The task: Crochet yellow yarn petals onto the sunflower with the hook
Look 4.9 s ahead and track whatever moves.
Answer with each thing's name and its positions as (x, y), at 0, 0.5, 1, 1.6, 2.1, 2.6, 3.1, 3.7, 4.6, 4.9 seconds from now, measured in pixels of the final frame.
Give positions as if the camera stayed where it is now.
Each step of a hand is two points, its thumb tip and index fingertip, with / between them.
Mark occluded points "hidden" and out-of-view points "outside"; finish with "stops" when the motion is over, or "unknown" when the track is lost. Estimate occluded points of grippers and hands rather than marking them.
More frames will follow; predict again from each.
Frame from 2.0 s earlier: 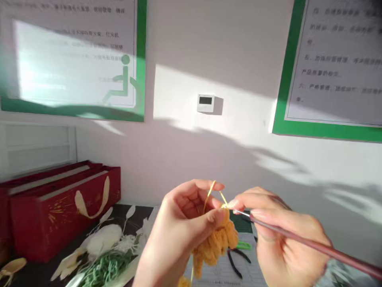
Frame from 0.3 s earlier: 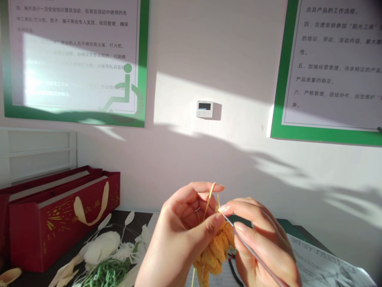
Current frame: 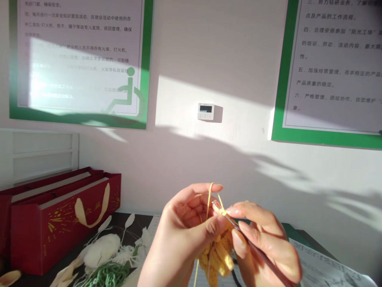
crochet hook with dark red handle: (257, 250) (257, 249) (274, 202) (250, 238) (245, 201) (237, 191) (227, 185) (211, 219) (220, 217) (228, 217)
yellow crocheted sunflower: (217, 251) (217, 231) (213, 243) (225, 249) (219, 254) (215, 229) (213, 225) (200, 253) (203, 240) (210, 239)
left hand: (238, 215)/(221, 189) (227, 204)/(217, 185) (234, 214)/(224, 198) (239, 213)/(227, 190) (230, 225)/(231, 209) (226, 201)/(219, 191) (214, 194)/(213, 193) (201, 216)/(202, 220) (203, 217)/(205, 212) (206, 219)/(206, 212)
right hand: (236, 233)/(240, 231) (234, 219)/(232, 217) (256, 200)/(252, 212) (235, 218)/(236, 227) (247, 192)/(243, 205) (229, 188)/(225, 195) (215, 185)/(214, 190) (201, 218)/(199, 218) (215, 214)/(211, 214) (220, 212)/(218, 212)

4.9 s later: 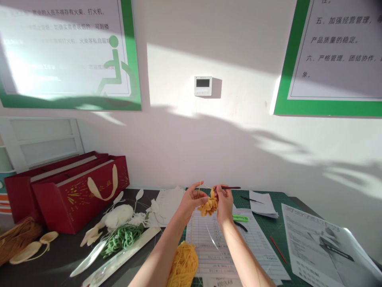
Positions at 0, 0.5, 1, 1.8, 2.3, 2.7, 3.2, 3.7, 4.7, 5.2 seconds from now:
crochet hook with dark red handle: (226, 188) (223, 188) (224, 186) (231, 185) (229, 185) (225, 184) (220, 184) (222, 182) (231, 167) (237, 162)
yellow crocheted sunflower: (209, 206) (209, 209) (210, 209) (220, 206) (217, 209) (217, 212) (214, 214) (208, 210) (203, 206) (211, 188)
left hand: (205, 190)/(206, 185) (204, 190)/(206, 186) (204, 191)/(207, 189) (210, 196)/(212, 198) (197, 184)/(202, 185) (196, 185)/(198, 183) (209, 195)/(201, 176) (214, 195)/(200, 172) (216, 177)/(193, 139) (221, 175)/(197, 142)
right hand: (219, 185)/(217, 185) (216, 185)/(214, 186) (216, 184)/(214, 187) (226, 181)/(222, 183) (224, 181)/(221, 183) (220, 182)/(216, 185) (214, 182)/(212, 188) (216, 181)/(214, 185) (214, 169)/(216, 171) (222, 160)/(223, 163)

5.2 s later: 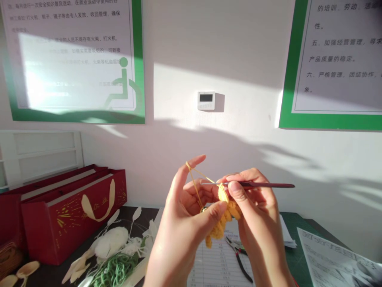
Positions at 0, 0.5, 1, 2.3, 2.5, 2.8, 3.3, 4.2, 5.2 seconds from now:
crochet hook with dark red handle: (249, 185) (244, 183) (245, 184) (243, 181) (243, 180) (249, 180) (273, 191) (264, 185) (247, 241)
yellow crocheted sunflower: (220, 217) (218, 225) (209, 230) (207, 226) (204, 231) (205, 235) stops
left hand: (232, 202)/(202, 159) (228, 196)/(198, 161) (221, 197)/(197, 164) (219, 194)/(198, 168) (220, 196)/(199, 170) (221, 199)/(202, 172) (220, 201)/(202, 175) (220, 197)/(202, 176) (217, 196)/(200, 176)
right hand: (231, 182)/(233, 185) (236, 181)/(233, 186) (231, 183)/(229, 189) (235, 180)/(231, 185) (238, 179)/(233, 184) (243, 180)/(238, 187) (247, 191)/(246, 193) (246, 185)/(243, 188) (233, 216)/(223, 218)

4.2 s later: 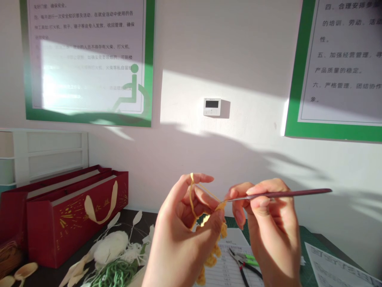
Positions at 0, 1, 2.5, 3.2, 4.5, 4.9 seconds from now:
crochet hook with dark red handle: (276, 195) (260, 254) (266, 190) (266, 237) (271, 190) (300, 245)
left hand: (230, 205)/(211, 182) (227, 203)/(209, 182) (232, 201)/(207, 167) (231, 201)/(206, 173) (230, 206)/(211, 178) (230, 204)/(211, 180)
right hand: (256, 194)/(254, 197) (243, 226)/(235, 228) (252, 190)/(247, 195) (230, 210)/(235, 206) (256, 193)/(256, 197) (246, 219)/(245, 221)

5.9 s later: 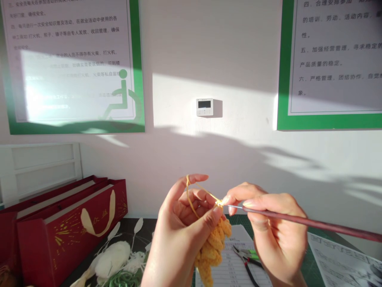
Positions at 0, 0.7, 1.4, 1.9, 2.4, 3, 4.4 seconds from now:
crochet hook with dark red handle: (295, 219) (263, 255) (300, 211) (301, 232) (273, 252) (302, 235) (271, 222)
yellow crocheted sunflower: (214, 243) (214, 245) (221, 245) (217, 243) stops
right hand: (251, 211)/(251, 211) (235, 230)/(234, 230) (261, 207)/(261, 205) (250, 217)/(247, 218) (245, 226)/(238, 225) (252, 221)/(249, 221) (233, 208)/(243, 217)

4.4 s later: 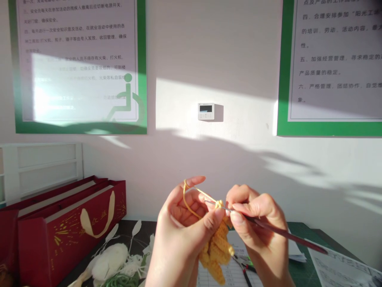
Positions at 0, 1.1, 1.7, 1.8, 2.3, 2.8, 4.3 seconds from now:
crochet hook with dark red handle: (269, 227) (244, 197) (260, 251) (279, 234) (257, 197) (243, 193) (251, 195)
yellow crocheted sunflower: (217, 247) (213, 243) (226, 246) (225, 244) (217, 262) (213, 255) (216, 251)
left hand: (229, 204)/(203, 179) (226, 208)/(211, 179) (238, 203)/(217, 180) (239, 207)/(222, 181) (242, 238)/(235, 204) (234, 211)/(205, 167) (234, 211)/(208, 173)
right hand: (232, 212)/(242, 221) (231, 196)/(233, 202) (233, 211)/(232, 207) (239, 208)/(241, 205) (257, 188)/(254, 205) (233, 191)/(233, 205) (239, 200)/(239, 203)

